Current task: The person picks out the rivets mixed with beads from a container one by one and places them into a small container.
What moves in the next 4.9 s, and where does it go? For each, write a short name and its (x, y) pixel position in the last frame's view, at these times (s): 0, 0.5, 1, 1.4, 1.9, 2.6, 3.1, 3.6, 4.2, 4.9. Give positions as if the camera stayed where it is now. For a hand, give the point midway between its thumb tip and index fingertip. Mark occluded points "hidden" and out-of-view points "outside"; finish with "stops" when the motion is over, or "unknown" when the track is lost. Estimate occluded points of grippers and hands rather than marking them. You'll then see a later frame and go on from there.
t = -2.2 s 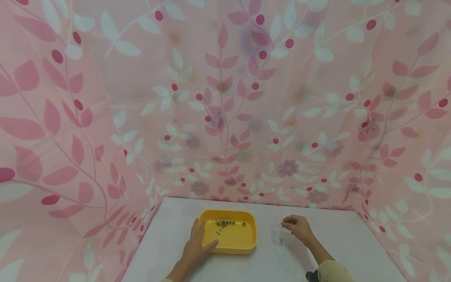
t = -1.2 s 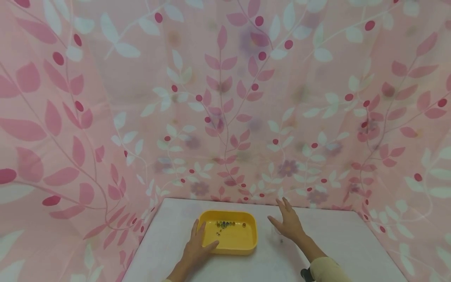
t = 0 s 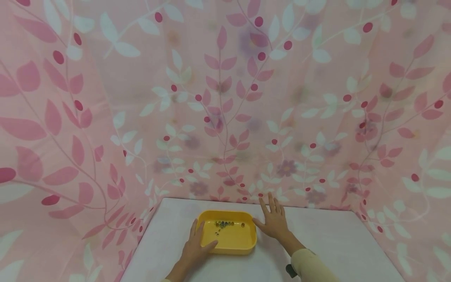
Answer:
right hand: (256, 210) (251, 210) (245, 213) (239, 215) (233, 218) (222, 223) (215, 225) (217, 231) (217, 238) (217, 241)

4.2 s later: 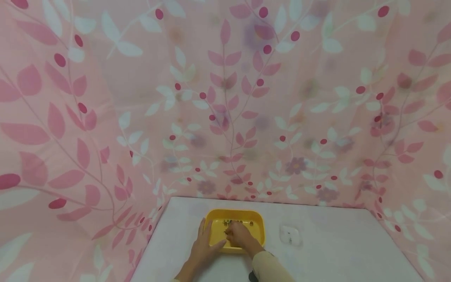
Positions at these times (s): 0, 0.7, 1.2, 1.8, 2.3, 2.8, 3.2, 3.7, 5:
small dark metal rivet: hidden hidden hidden hidden (231, 224) (235, 222) (238, 221) (244, 219) (264, 213)
right hand: (225, 238) (225, 240) (226, 241) (227, 237) (231, 228) (234, 226) (238, 225) (241, 223) (263, 215)

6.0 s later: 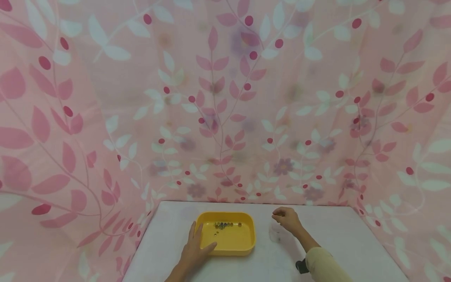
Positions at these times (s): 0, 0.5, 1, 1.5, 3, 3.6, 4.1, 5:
small dark metal rivet: (273, 215) (279, 217) (280, 218) (280, 219) (279, 219) (278, 222) (277, 225) (274, 232)
right hand: (272, 217) (279, 218) (279, 220) (280, 221) (279, 222) (279, 224) (277, 229) (272, 217)

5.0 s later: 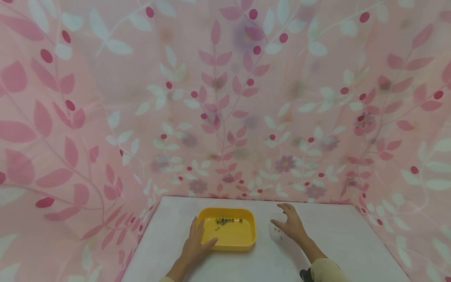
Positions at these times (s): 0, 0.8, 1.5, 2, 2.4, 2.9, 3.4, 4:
right hand: (273, 214) (252, 212) (234, 218) (222, 223) (214, 228) (214, 234) stops

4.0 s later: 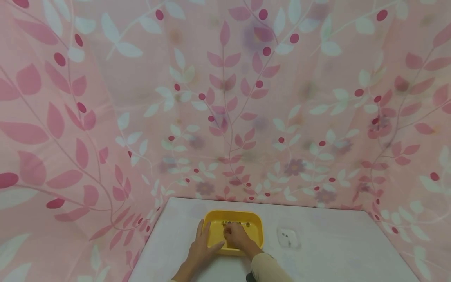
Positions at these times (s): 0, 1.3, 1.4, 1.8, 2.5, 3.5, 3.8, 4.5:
small dark metal rivet: hidden (230, 224) (229, 224) (235, 222) (243, 219) (263, 215) (273, 215) (289, 220)
right hand: (223, 236) (230, 225) (230, 224) (233, 223) (241, 221) (262, 216) (272, 215) (288, 222)

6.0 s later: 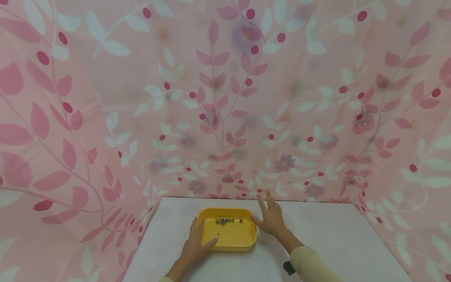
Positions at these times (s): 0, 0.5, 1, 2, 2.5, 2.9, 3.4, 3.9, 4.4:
right hand: (254, 208) (246, 210) (237, 214) (220, 224) (216, 230) (216, 234) (218, 238) stops

